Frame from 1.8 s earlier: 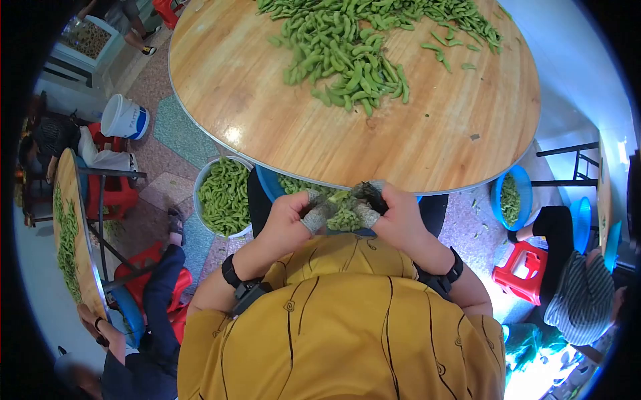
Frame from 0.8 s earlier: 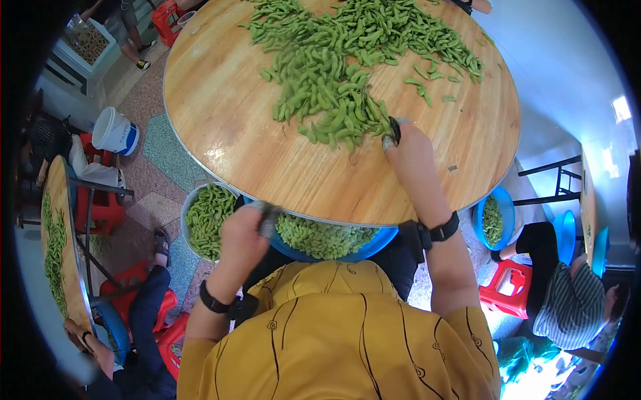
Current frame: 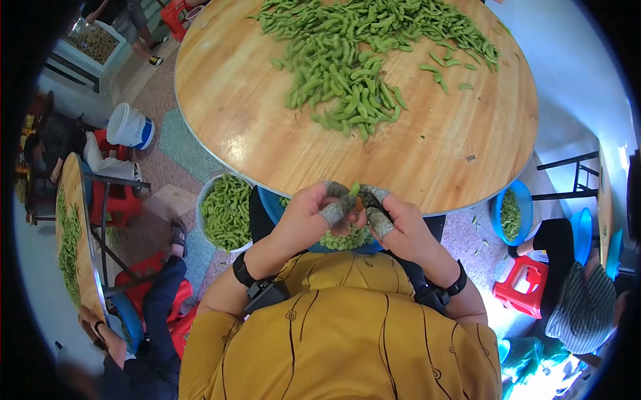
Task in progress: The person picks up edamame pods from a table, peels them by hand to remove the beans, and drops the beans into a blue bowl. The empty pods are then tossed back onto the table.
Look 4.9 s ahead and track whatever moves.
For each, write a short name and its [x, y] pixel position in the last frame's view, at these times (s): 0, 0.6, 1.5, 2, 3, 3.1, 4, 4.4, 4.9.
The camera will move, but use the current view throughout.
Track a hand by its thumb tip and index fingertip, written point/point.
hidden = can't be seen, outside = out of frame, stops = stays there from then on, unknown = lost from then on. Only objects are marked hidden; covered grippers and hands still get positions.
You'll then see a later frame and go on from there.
green edamame pod: [354, 191] [353, 206] [338, 223] [333, 237] hidden hidden hidden hidden hidden
green edamame pod: hidden hidden hidden hidden [335, 196] [335, 197] [341, 220] [340, 221] [327, 216]
left hand: [348, 202]/[350, 199] [344, 220]/[347, 219] [333, 242]/[332, 240] [325, 244]/[331, 245] [333, 216]/[338, 209] [329, 217]/[332, 207] [342, 232]/[343, 227] [333, 241]/[330, 235] [319, 220]/[329, 227]
right hand: [375, 222]/[361, 201] [369, 220]/[353, 208] [352, 237]/[353, 222] [344, 241]/[347, 236] [359, 231]/[341, 201] [359, 229]/[341, 202] [350, 218]/[348, 218] [348, 231]/[350, 219] [363, 210]/[356, 206]

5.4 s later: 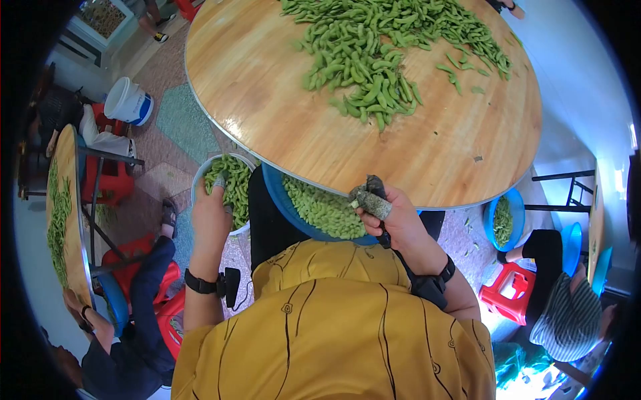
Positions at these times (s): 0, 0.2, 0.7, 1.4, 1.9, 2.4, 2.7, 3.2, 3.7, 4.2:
green edamame pod: hidden hidden hidden [381, 91] [364, 164] [366, 173] [364, 181] [364, 184] [378, 180] [366, 189]
left hand: [223, 199]/[219, 186] [293, 210]/[290, 197] [330, 206]/[338, 202] [310, 179]/[314, 170] [363, 173]/[368, 173] [361, 185]/[365, 182] [353, 187]/[353, 181] [349, 195]/[348, 191] [362, 201]/[365, 189] [358, 208]/[362, 202]
right hand: [364, 197]/[357, 195] [351, 201]/[346, 200] [351, 213]/[348, 202] [376, 92]/[383, 91] [389, 186]/[388, 160] [385, 200]/[372, 168] [381, 202]/[365, 179] [377, 207]/[362, 183] [387, 204]/[373, 184] [382, 217]/[374, 192]

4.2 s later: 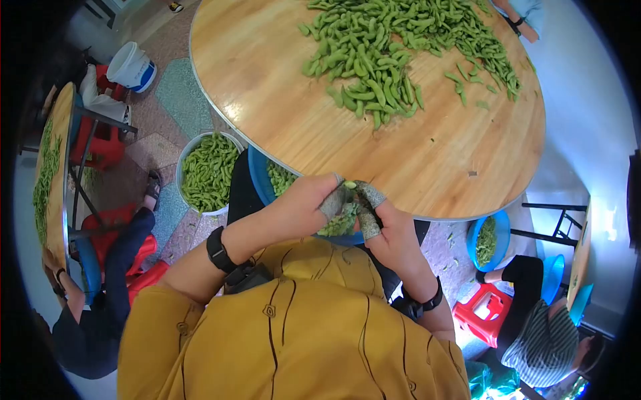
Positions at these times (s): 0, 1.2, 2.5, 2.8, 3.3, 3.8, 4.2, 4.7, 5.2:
green edamame pod: [350, 186] [344, 207] [329, 214] [263, 184] hidden hidden hidden hidden hidden
green edamame pod: hidden hidden hidden hidden hidden [375, 115] [384, 153] [368, 160] [359, 171]
left hand: [338, 205]/[344, 199] [335, 213]/[345, 213] [322, 230]/[325, 231] [264, 192]/[266, 190] [270, 168]/[265, 160] [351, 179]/[353, 171] [363, 166]/[375, 177] [352, 179]/[362, 169] [347, 191]/[349, 179]
right hand: [362, 218]/[358, 190] [344, 217]/[354, 202] [329, 229]/[330, 218] [339, 216]/[348, 203] [379, 90]/[387, 80] [385, 113]/[393, 110] [389, 154]/[380, 154] [387, 194]/[376, 162] [365, 187]/[361, 161]

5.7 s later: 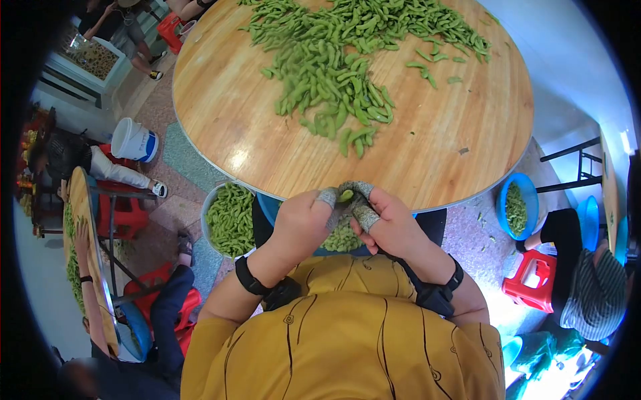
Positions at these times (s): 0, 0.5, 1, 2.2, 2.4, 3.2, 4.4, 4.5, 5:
green edamame pod: [346, 195] [346, 212] [305, 217] hidden hidden hidden hidden hidden hidden
green edamame pod: hidden hidden hidden [364, 136] [359, 142] [337, 190] [321, 212] [322, 214] [319, 223]
left hand: [339, 207]/[332, 196] [339, 237]/[341, 236] [298, 235]/[306, 234] [229, 220]/[225, 203] [295, 189]/[297, 173] [332, 204]/[331, 199] [310, 229]/[313, 230] [308, 231]/[308, 229] [315, 245]/[317, 244]
right hand: [355, 215]/[343, 198] [352, 228]/[356, 202] [341, 242]/[341, 225] [369, 138]/[372, 127] [366, 147]/[367, 135] [356, 205]/[340, 181] [355, 227]/[353, 212] [350, 235]/[345, 219] [341, 232]/[336, 230]

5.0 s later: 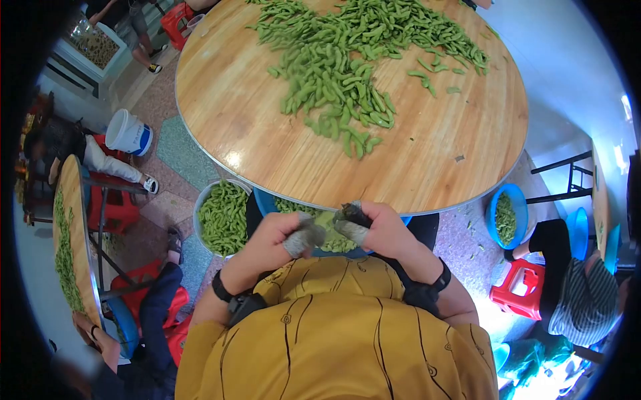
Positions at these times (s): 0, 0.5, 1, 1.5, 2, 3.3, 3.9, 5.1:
green edamame pod: hidden [344, 133] [339, 165] [341, 174] [339, 180] [337, 212] hidden hidden
green edamame pod: hidden hidden hidden [337, 150] [337, 150] [337, 150] [333, 148] [331, 189]
left hand: [318, 241]/[320, 240] [222, 215]/[215, 217] [322, 170]/[324, 164] [326, 182]/[336, 186] [337, 193]/[342, 200] [324, 212]/[326, 232] [220, 219]/[213, 207] [327, 206]/[325, 200]
right hand: [343, 230]/[337, 228] [347, 131]/[355, 124] [341, 153]/[345, 146] [352, 181]/[339, 174] [359, 204]/[344, 182] [344, 219]/[342, 206] [336, 151]/[342, 146] [346, 210]/[331, 192]

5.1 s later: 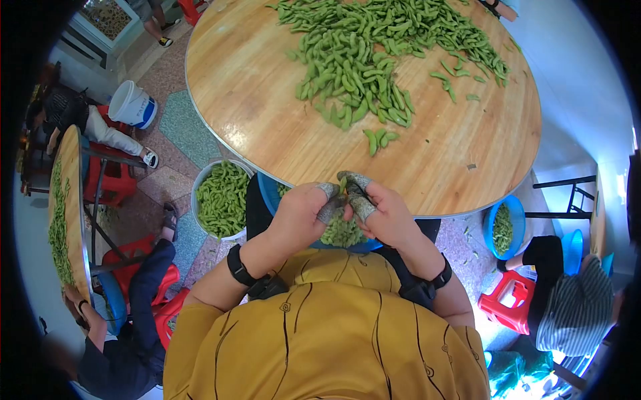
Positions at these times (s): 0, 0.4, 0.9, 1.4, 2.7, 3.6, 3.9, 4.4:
green edamame pod: [343, 184] [346, 193] [353, 196] [350, 210] hidden hidden hidden hidden
green edamame pod: [372, 141] [372, 141] [372, 141] [372, 141] [351, 178] [355, 186] [360, 184] [352, 201]
left hand: [337, 201]/[335, 195] [341, 209]/[334, 204] [340, 206]/[345, 210] [324, 228]/[339, 222] [343, 192]/[346, 193] [340, 201]/[336, 191] [345, 187]/[353, 194] [331, 220]/[340, 215]
right hand: [356, 207]/[342, 187] [358, 212]/[345, 196] [371, 213]/[358, 194] [360, 217]/[365, 200] [368, 207]/[356, 183] [363, 207]/[352, 187] [377, 210]/[367, 186] [361, 208]/[366, 193]

